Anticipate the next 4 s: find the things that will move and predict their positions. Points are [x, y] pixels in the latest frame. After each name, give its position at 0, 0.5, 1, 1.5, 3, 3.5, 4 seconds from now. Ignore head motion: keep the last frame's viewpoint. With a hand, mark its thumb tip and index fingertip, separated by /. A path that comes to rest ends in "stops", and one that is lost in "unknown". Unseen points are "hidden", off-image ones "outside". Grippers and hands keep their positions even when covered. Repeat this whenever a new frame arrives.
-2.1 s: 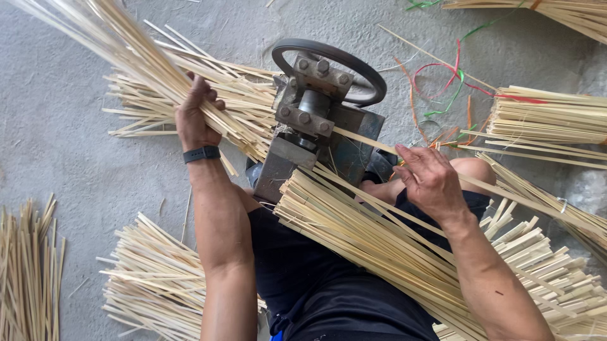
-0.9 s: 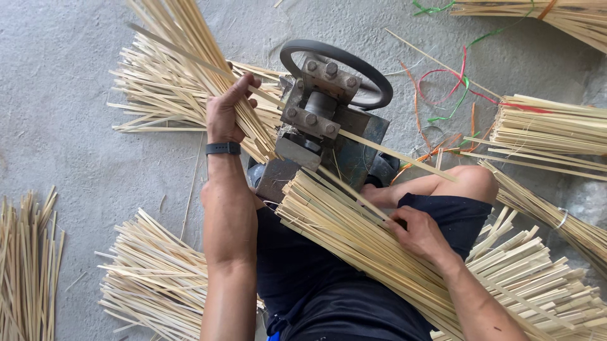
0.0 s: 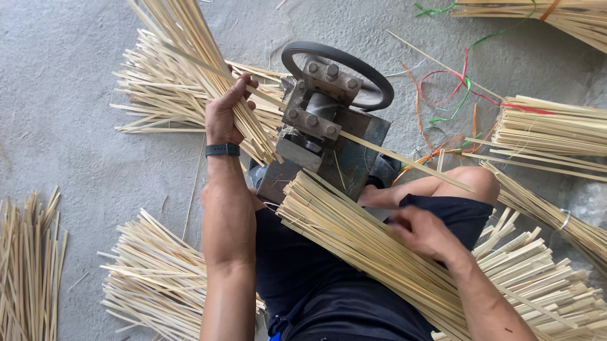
thick bunch of pale bamboo strips: [207, 66] [188, 67] [187, 65] [198, 65] [198, 62] [181, 65] [202, 67]
single bamboo strip: [318, 123] [107, 45] hidden hidden hidden hidden hidden
single bamboo strip: hidden [423, 242] [470, 191] [384, 153] hidden hidden hidden
single bamboo strip: hidden hidden hidden hidden [444, 209] [462, 187] [228, 84]
left hand: [240, 82]/[232, 69] [219, 80]/[214, 68] [229, 81]/[221, 77] [237, 86]/[228, 73] [232, 80]/[236, 74] [219, 81]/[212, 72] [234, 84]/[237, 79]
right hand: [390, 224]/[392, 216] [397, 223]/[398, 217] [457, 185]/[457, 181] [395, 199]/[398, 189] [433, 209]/[428, 202] [423, 176]/[424, 164] [400, 229]/[397, 226]

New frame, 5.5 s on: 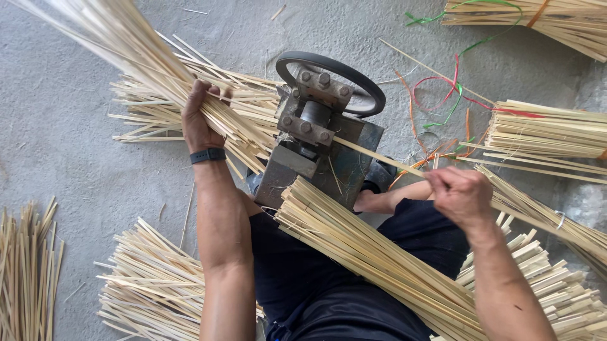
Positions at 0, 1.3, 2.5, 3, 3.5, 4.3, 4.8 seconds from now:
thick bunch of pale bamboo strips: [161, 76] [48, 275] hidden hidden hidden hidden hidden
thin bunch of pale bamboo strips: hidden hidden hidden hidden hidden [228, 86] [214, 78]
single bamboo strip: hidden hidden [432, 185] [344, 137] [186, 102] hidden hidden
single bamboo strip: hidden hidden hidden [415, 234] [455, 190] [364, 151] [196, 81]
left hand: [196, 84]/[202, 82] [133, 283]/[123, 282] [220, 140]/[209, 128] [248, 95]/[255, 89] [195, 102]/[200, 89] [251, 95]/[256, 95] [223, 87]/[238, 87]
right hand: [427, 175]/[427, 173] [361, 235]/[361, 224] [428, 187]/[431, 179] [396, 226]/[397, 221] [457, 186]/[459, 183] [391, 189]/[391, 179] [418, 214]/[418, 209]

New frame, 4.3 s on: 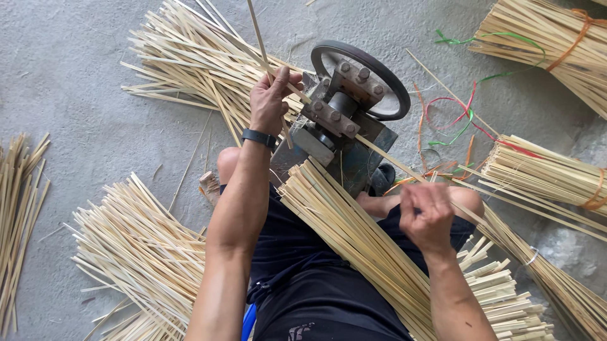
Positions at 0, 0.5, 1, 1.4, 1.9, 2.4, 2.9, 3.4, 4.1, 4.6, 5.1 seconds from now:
thin bunch of pale bamboo strips: [264, 55] [249, 44] [238, 69] [188, 62] [188, 54] [263, 49] [251, 36] [258, 51] [246, 40] [237, 44] [234, 43]
single bamboo strip: [379, 152] [232, 42] hidden hidden hidden hidden hidden hidden hidden hidden hidden
single bamboo strip: hidden [441, 237] [430, 236] [429, 237] [459, 216] [385, 152] [236, 36] hidden hidden hidden hidden
single bamboo strip: hidden hidden hidden hidden hidden hidden [438, 220] [401, 161] [223, 27] hidden hidden
single bamboo strip: hidden hidden hidden hidden hidden hidden hidden hidden hidden [427, 257] [443, 246]
left hand: [284, 70]/[287, 72] [257, 55]/[271, 60] [277, 92]/[277, 99] [230, 81]/[233, 84] [214, 82]/[220, 87] [283, 72]/[288, 79] [264, 53]/[276, 58] [279, 67]/[284, 73] [261, 52]/[273, 57] [251, 60]/[264, 63] [256, 69]/[266, 72]
right hand: [399, 192]/[401, 183] [414, 223]/[414, 219] [408, 226]/[410, 224] [410, 226]/[413, 224] [456, 220]/[461, 216] [394, 206]/[399, 193] [437, 215]/[435, 214] [398, 182]/[404, 174] [401, 217]/[402, 209] [397, 225]/[398, 219] [424, 235]/[423, 233]

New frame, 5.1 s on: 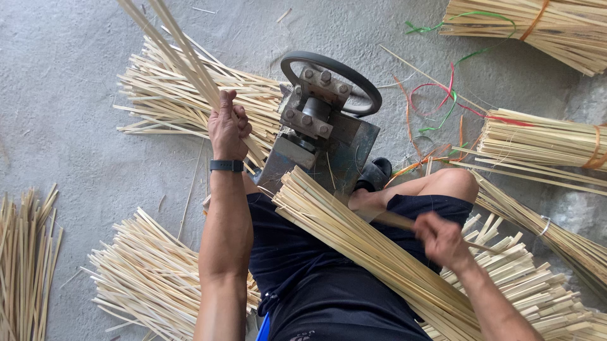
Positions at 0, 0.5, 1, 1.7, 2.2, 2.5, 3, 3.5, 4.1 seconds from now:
thin bunch of pale bamboo strips: [197, 74] [219, 76] [208, 67] [176, 34] [124, 76] [140, 78] [97, 111] [127, 108] [221, 67]
single bamboo strip: [436, 233] [426, 178] [214, 79] [222, 55] hidden hidden hidden hidden hidden
single bamboo strip: hidden hidden hidden hidden hidden hidden [384, 238] [446, 193] [294, 111]
left hand: [222, 94]/[234, 94] [252, 92]/[251, 93] [243, 84]/[246, 91] [196, 31]/[201, 36] [114, 66]/[136, 77] [141, 74]/[161, 79] [129, 122]/[113, 121] [191, 138]/[199, 144] [242, 79]/[254, 85]
right hand: [416, 225]/[415, 224] [379, 161]/[381, 158] [384, 216]/[384, 210] [372, 234]/[374, 228] [374, 234]/[378, 227] [375, 235]/[379, 228] [379, 231]/[379, 226] [442, 197]/[448, 190] [369, 221]/[370, 217]

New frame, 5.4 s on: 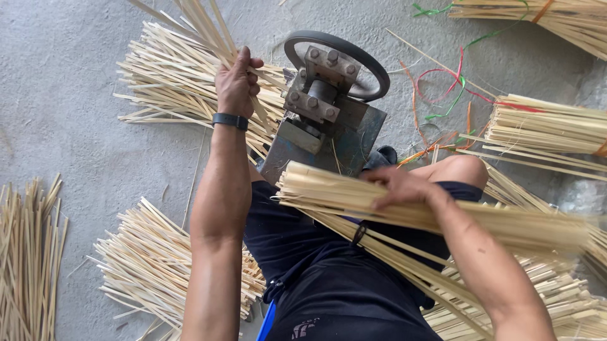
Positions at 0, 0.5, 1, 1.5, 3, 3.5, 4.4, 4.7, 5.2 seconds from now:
thin bunch of pale bamboo strips: [220, 47] [190, 46] [221, 56] [222, 51] [215, 47] [217, 51] [179, 49] [223, 48] [187, 45]
single bamboo strip: hidden [438, 179] [445, 169] [225, 60] hidden hidden hidden hidden hidden
single bamboo strip: hidden hidden hidden hidden [450, 183] [452, 169] hidden hidden hidden
single bamboo strip: hidden hidden hidden hidden hidden hidden [454, 170] [339, 118] [109, 15]
left hand: [244, 48]/[247, 56] [200, 42]/[215, 46] [254, 69]/[252, 69] [243, 57]/[251, 69] [233, 55]/[241, 62] [246, 65]/[247, 70] [197, 56]/[210, 64] [249, 63]/[250, 66] [204, 49]/[212, 57]
right hand: [372, 209]/[360, 179] [398, 178]/[400, 165] [376, 144]/[381, 133] [388, 177]/[392, 173] [428, 182]/[431, 175] [397, 159]/[399, 148] [396, 146]/[394, 142] [379, 173]/[382, 157] [438, 158]/[439, 153]

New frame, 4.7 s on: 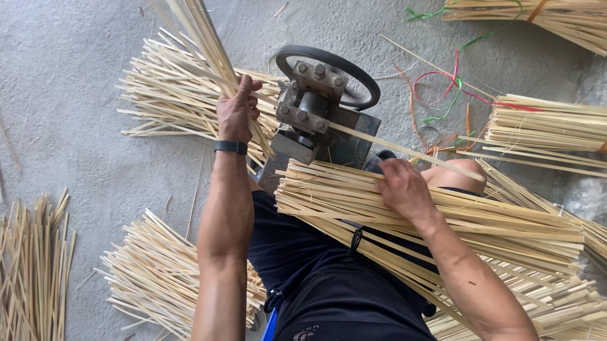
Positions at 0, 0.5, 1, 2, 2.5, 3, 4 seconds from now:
thin bunch of pale bamboo strips: [220, 64] [186, 63] [214, 64] [216, 66] [181, 65] [202, 70] [150, 69]
single bamboo strip: [337, 127] [111, 39] hidden hidden hidden hidden hidden
single bamboo strip: hidden [460, 170] [324, 123] hidden hidden hidden hidden
left hand: [246, 78]/[247, 80] [202, 66]/[210, 73] [239, 73]/[242, 78] [244, 78]/[243, 80] [198, 70]/[204, 76] [232, 81]/[231, 82] [182, 75]/[192, 85]
right hand: [378, 180]/[380, 163] [437, 164]/[436, 159] [381, 180]/[383, 169] [380, 179]/[382, 170] [445, 167]/[443, 160] [403, 168]/[403, 155] [400, 170]/[401, 163]

